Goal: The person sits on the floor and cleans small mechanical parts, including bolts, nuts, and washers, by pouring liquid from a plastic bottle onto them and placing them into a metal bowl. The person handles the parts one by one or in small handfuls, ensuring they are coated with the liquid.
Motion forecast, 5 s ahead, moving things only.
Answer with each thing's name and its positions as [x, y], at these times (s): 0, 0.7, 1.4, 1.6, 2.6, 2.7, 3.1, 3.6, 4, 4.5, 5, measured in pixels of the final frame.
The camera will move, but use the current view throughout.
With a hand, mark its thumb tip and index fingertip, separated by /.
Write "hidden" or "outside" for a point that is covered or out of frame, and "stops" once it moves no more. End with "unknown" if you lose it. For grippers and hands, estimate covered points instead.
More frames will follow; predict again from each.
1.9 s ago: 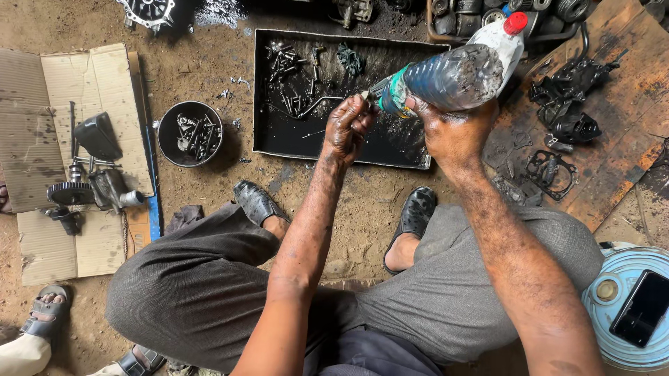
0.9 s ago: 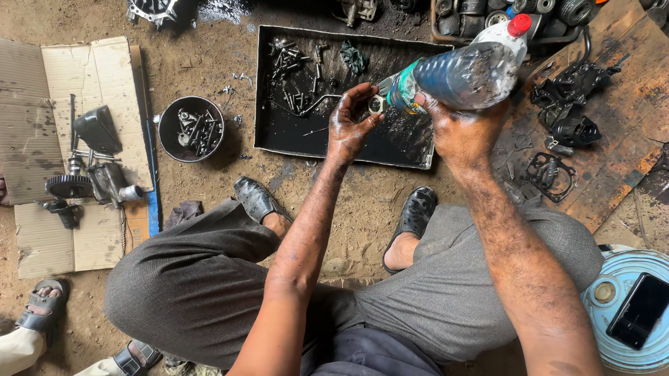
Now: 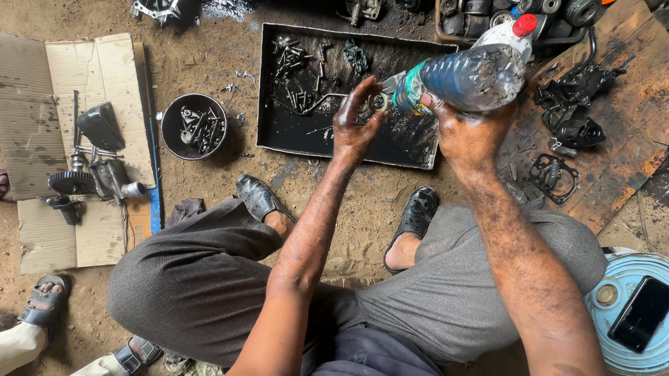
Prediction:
plastic bottle with green cap: [460, 80] [450, 105] [476, 110] [505, 104] [425, 143] [418, 135] [415, 113] [391, 73] [393, 72] stops
large metal nut: [378, 101] [334, 86] [210, 128] stops
handful of bolts: [299, 100] [299, 100] [299, 100] [299, 100] [279, 74] [276, 71] [267, 59] [328, 75] [337, 72] [334, 68] [334, 62]
left hand: [387, 111]/[374, 77] [322, 96]/[322, 82] [249, 100]/[243, 100] [292, 97]/[282, 82] [299, 100]/[295, 84] [293, 90]/[287, 77] [261, 72]/[267, 59] [322, 72]/[333, 66] [328, 67]/[346, 67] [327, 63]/[345, 66] [328, 59]/[349, 48]
right hand: [424, 100]/[466, 77] [469, 94]/[467, 87] [483, 107]/[477, 101] [495, 120]/[489, 115] [438, 135]/[428, 139] [431, 128]/[418, 133] [426, 109]/[415, 109] [370, 83]/[379, 69] [372, 79]/[383, 68] stops

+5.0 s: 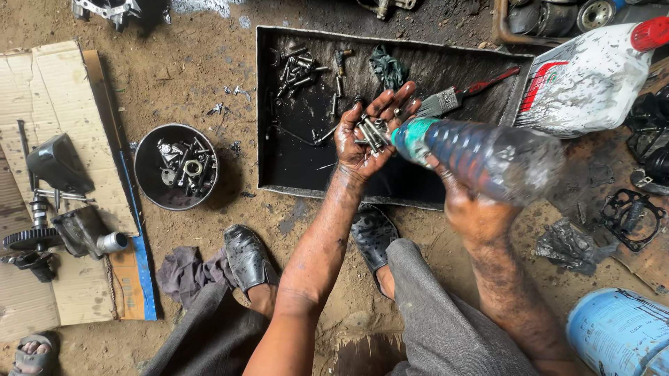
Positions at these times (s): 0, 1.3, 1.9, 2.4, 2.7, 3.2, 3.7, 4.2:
plastic bottle with green cap: [479, 158] [496, 148] [491, 147] [471, 128] [459, 126] [465, 134] [462, 144] [479, 150]
handful of bolts: [373, 135] [374, 132] [384, 118] [357, 140] [342, 139] [192, 166] hidden hidden
left hand: [356, 104]/[390, 92] [365, 109]/[375, 107] [356, 100]/[382, 97] [344, 103]/[359, 116] [352, 91]/[356, 121] [205, 144]/[221, 144] [260, 133]/[252, 118] [323, 78]/[303, 55]
right hand: [435, 164]/[459, 150] [445, 156]/[477, 138] [456, 156]/[483, 135] [440, 146]/[464, 127] [469, 121]/[456, 112] [479, 135]/[469, 124] [472, 143]/[460, 135] [489, 149]/[478, 139]

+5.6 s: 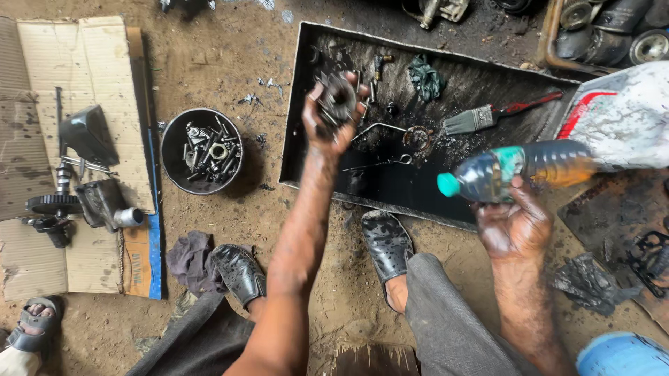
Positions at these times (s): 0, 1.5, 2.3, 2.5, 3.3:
plastic bottle with green cap: [517, 171] [489, 196] [493, 196] [515, 186] [514, 176]
handful of bolts with metal ring: [337, 99] [398, 142] [402, 150] [407, 156] [404, 148]
left hand: [317, 84]/[340, 79] [375, 125]/[387, 122] [390, 131]/[409, 126] [400, 141]/[414, 130] [374, 117]/[405, 117]
right hand: [515, 181]/[520, 158] [449, 196]/[477, 184] [452, 193]/[478, 177] [468, 189]/[496, 172] [472, 187]/[497, 164]

